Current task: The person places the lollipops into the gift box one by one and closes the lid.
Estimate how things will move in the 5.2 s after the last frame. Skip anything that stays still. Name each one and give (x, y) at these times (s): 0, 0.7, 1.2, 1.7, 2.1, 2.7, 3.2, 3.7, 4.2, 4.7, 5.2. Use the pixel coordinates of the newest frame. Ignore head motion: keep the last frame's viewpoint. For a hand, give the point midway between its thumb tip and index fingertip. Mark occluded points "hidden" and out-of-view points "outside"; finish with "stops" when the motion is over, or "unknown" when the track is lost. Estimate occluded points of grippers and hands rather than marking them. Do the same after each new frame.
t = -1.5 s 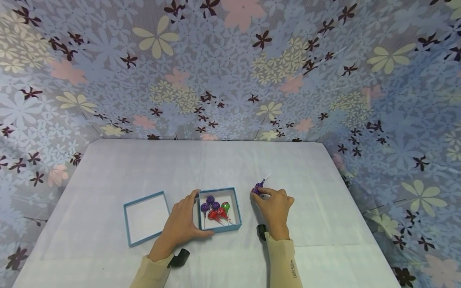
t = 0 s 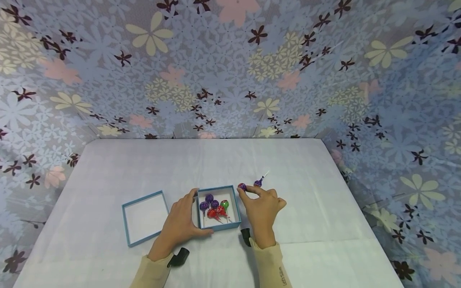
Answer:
purple lollipop: (242, 187) (224, 195) (224, 201) (222, 204) stops
purple lollipop: (258, 183) (258, 183) (258, 183) (258, 183) (258, 183) (258, 183) (258, 184) (257, 183) (258, 182) (257, 181) (247, 186)
right hand: (248, 187) (231, 196) (230, 200) (229, 204) (229, 205) (245, 186) (264, 184) (262, 183) (262, 184) (262, 182) (252, 186)

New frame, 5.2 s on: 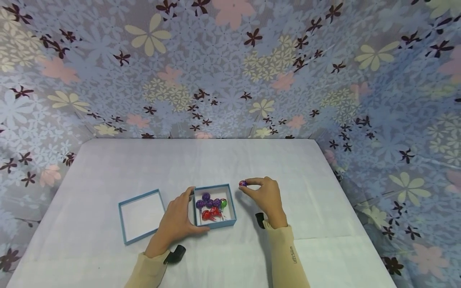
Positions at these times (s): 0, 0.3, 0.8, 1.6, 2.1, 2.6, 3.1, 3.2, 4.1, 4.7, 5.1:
purple lollipop: (243, 184) (235, 184) (218, 194) (219, 200) (218, 201) (219, 200) (219, 200) (219, 200) (221, 195) (222, 196) hidden
right hand: (247, 185) (239, 185) (223, 194) (225, 198) (225, 199) (225, 199) (225, 199) (225, 199) (226, 199) (225, 200) (210, 201)

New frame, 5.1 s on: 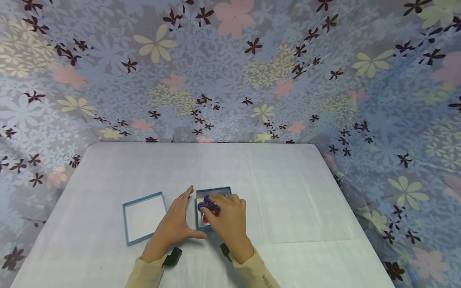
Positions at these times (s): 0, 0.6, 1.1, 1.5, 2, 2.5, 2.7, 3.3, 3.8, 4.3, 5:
blue gift box lid: (145, 218) (145, 218) (145, 218) (146, 218) (146, 218) (146, 219) (146, 214) (190, 200) (218, 210) (228, 207) (227, 214)
left hand: (205, 209) (143, 212) (138, 216) (142, 217) (144, 218) (144, 219) (143, 215) (182, 201) (206, 213) (209, 221) (214, 219)
right hand: (211, 202) (177, 200) (166, 208) (164, 209) (162, 211) (160, 211) (160, 206) (214, 193) (244, 197) (249, 186) (249, 197)

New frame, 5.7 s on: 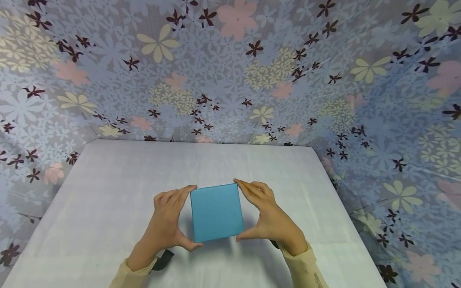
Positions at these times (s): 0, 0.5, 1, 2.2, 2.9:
blue gift box lid: (217, 213) (213, 205) stops
left hand: (206, 215) (203, 207) stops
right hand: (242, 209) (235, 202) stops

